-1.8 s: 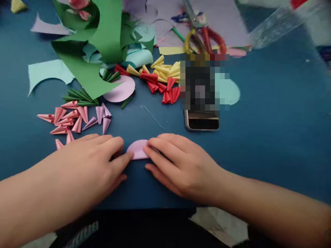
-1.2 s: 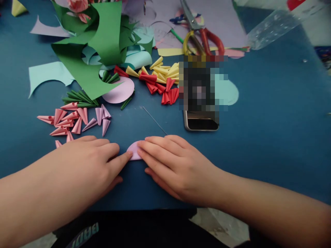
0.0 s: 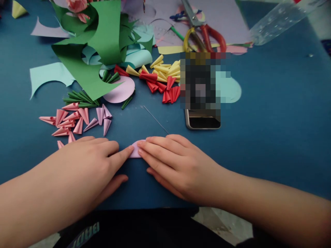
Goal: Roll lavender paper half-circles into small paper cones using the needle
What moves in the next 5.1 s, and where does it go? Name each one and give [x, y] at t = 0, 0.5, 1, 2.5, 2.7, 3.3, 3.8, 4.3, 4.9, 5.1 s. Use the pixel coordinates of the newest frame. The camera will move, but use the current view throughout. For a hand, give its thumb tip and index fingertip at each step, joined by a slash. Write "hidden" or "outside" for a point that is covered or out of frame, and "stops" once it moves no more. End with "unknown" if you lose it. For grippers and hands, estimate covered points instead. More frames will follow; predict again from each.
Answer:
lavender paper circle with fold creases: [137, 149] [137, 149] [137, 149] [144, 149] [143, 149] [144, 151] [146, 155] [156, 157] [154, 156] [153, 158]
left hand: [121, 168]/[130, 154] [122, 167]/[130, 152] [124, 165]/[130, 154] [137, 169]/[129, 163] [130, 170]/[118, 168] [130, 157]/[122, 156] [133, 162]/[134, 159] [144, 166]/[135, 169] [144, 161]/[148, 131] [142, 160]/[152, 136]
right hand: [148, 165]/[138, 152] [148, 165]/[138, 151] [148, 165]/[137, 151] [158, 161]/[158, 164] [159, 161]/[159, 162] [150, 158]/[153, 148] [154, 165]/[160, 166] [166, 172]/[177, 168] [151, 171]/[151, 145] [148, 173]/[148, 146]

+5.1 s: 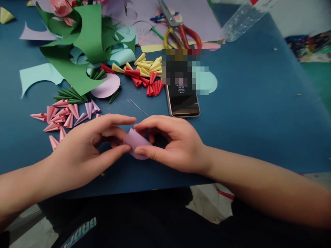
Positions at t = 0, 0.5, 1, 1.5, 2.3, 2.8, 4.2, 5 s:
lavender paper circle with fold creases: [137, 143] [136, 144] [133, 151] [133, 152] [134, 154] [133, 154] stops
left hand: [127, 146]/[135, 124] [130, 140]/[133, 134] [140, 147]/[136, 138] [136, 146]/[139, 140] [137, 147]/[139, 138] [138, 147]/[139, 140] [133, 142]/[133, 143] [128, 143]/[131, 147]
right hand: [131, 156]/[132, 133] [130, 153]/[133, 149] [129, 162]/[136, 142] [128, 159]/[140, 145] [136, 136]/[143, 148] [131, 152]/[140, 145] [138, 135]/[136, 135] [136, 138]/[136, 143]

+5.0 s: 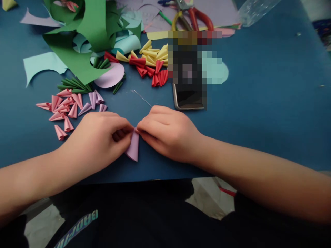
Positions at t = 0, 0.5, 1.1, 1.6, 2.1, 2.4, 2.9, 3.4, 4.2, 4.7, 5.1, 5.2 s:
lavender paper circle with fold creases: [133, 145] [132, 145] [132, 145] [130, 148] [125, 147] [123, 149] [125, 137] [129, 126] [142, 120] [136, 121] [133, 143] [141, 142]
left hand: [131, 134]/[133, 138] [127, 133]/[130, 136] [126, 132]/[130, 135] [129, 140]/[135, 135] [123, 152]/[129, 137] [120, 152]/[132, 140] [125, 126]/[114, 127] [123, 130]/[129, 118] [147, 142]/[135, 140] [148, 143]/[146, 140] [144, 139]/[149, 129] [141, 128]/[144, 122]
right hand: [139, 128]/[138, 134] [140, 130]/[139, 137] [125, 178]/[137, 140] [143, 126]/[153, 135] [142, 130]/[152, 139] [140, 137]/[150, 145] [126, 154]/[133, 136] [136, 136]/[138, 125] [132, 147]/[149, 133] [138, 137]/[146, 131] [152, 129]/[147, 138] [153, 127]/[147, 138]

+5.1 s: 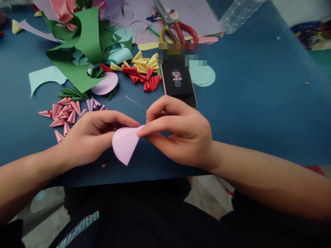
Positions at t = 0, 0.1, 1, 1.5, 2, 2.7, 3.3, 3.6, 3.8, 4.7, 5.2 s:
lavender paper circle with fold creases: [126, 143] [132, 142] [145, 135] [141, 136] [138, 148] [132, 138] [131, 136] [132, 141] [130, 135] [129, 132] [132, 135]
left hand: [136, 139]/[140, 130] [131, 129]/[135, 124] [133, 135]/[133, 138] [136, 136]/[136, 142] [139, 142]/[134, 125] [132, 130]/[133, 118] [136, 129]/[134, 120] [142, 135]/[133, 137] [134, 128]/[129, 132] [125, 128]/[122, 134] [133, 132]/[130, 134]
right hand: [142, 130]/[138, 139] [144, 128]/[138, 138] [137, 140]/[141, 142] [139, 138]/[142, 147] [136, 141]/[141, 148] [130, 139]/[140, 139] [133, 136]/[141, 142] [135, 140]/[141, 144] [137, 139]/[141, 144] [147, 128]/[151, 134] [136, 134]/[142, 136]

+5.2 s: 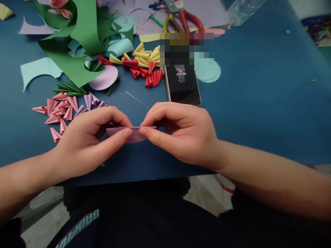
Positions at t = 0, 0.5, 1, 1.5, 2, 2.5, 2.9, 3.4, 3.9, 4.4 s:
lavender paper circle with fold creases: [132, 134] [135, 132] [135, 136] [135, 121] [132, 113] [136, 110] [138, 114] [142, 119] [137, 127] [136, 121]
left hand: [134, 130]/[130, 133] [134, 126]/[124, 139] [140, 132]/[135, 131] [138, 131]/[126, 133] [137, 127]/[129, 115] [133, 127]/[131, 107] [126, 121]/[126, 112] [137, 135]/[118, 134] [142, 143]/[136, 106] [139, 139]/[136, 107]
right hand: [137, 132]/[143, 135] [142, 126]/[149, 133] [133, 135]/[140, 112] [133, 130]/[146, 127] [135, 125]/[141, 130] [142, 114]/[142, 102] [137, 119]/[140, 107] [163, 98]/[146, 125] [138, 126]/[148, 111] [134, 137]/[134, 122]

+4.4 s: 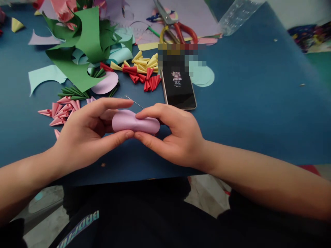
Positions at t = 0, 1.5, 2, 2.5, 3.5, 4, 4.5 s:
lavender paper circle with fold creases: [134, 123] [138, 123] [128, 123] [130, 131] stops
left hand: [138, 139]/[135, 109] [134, 152]/[146, 139] [131, 133]/[130, 108] [138, 139]/[134, 137] [134, 136]/[129, 139] [131, 134]/[129, 140] [125, 128]/[126, 134]
right hand: [133, 137]/[133, 123] [152, 124]/[136, 128] [135, 135]/[140, 122] [139, 132]/[139, 119] [137, 133]/[139, 116] [136, 134]/[137, 123] [140, 128]/[140, 116]

